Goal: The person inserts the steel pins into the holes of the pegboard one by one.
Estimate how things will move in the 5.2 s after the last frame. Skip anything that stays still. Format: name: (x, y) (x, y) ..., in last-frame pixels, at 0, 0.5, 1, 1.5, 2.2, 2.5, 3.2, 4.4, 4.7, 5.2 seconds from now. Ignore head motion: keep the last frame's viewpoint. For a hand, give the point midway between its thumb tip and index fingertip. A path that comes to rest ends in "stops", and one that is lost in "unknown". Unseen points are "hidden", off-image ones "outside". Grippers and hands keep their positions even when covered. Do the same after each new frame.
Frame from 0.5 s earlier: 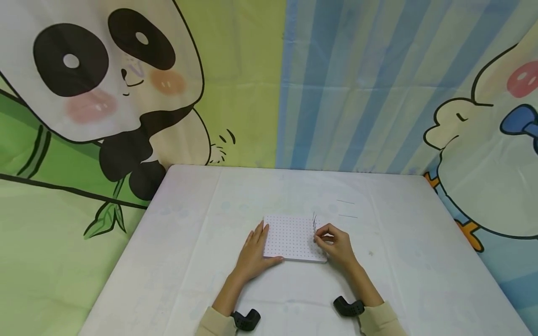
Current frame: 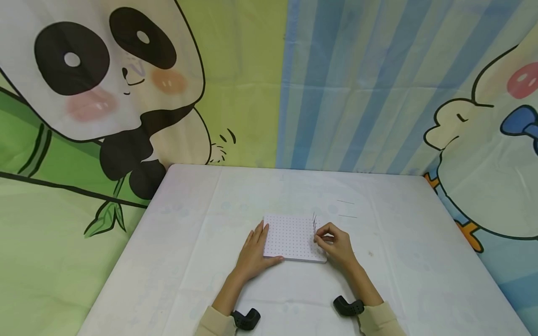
thin steel pin: (349, 217) (349, 217) (349, 217) (349, 217) (349, 217) (346, 216) (346, 215) (318, 238) stops
right hand: (316, 238) (318, 236) (334, 220) (345, 208) (342, 216) (342, 216) (343, 215) (319, 239) stops

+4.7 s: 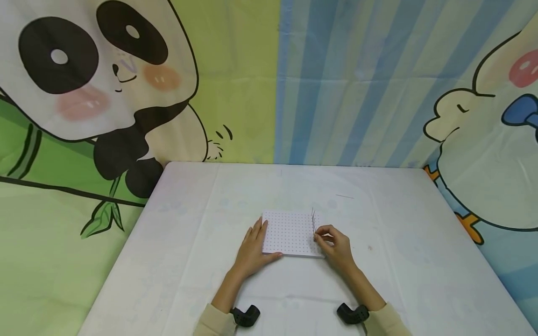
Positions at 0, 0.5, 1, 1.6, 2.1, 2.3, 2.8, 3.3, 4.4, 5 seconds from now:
thin steel pin: (345, 196) (345, 196) (345, 196) (345, 196) (345, 196) (344, 197) (343, 197) (344, 193) (314, 240) (313, 242)
right hand: (315, 237) (316, 236) (332, 217) (344, 193) (340, 195) (340, 196) (340, 196) (345, 193) (317, 240) (315, 242)

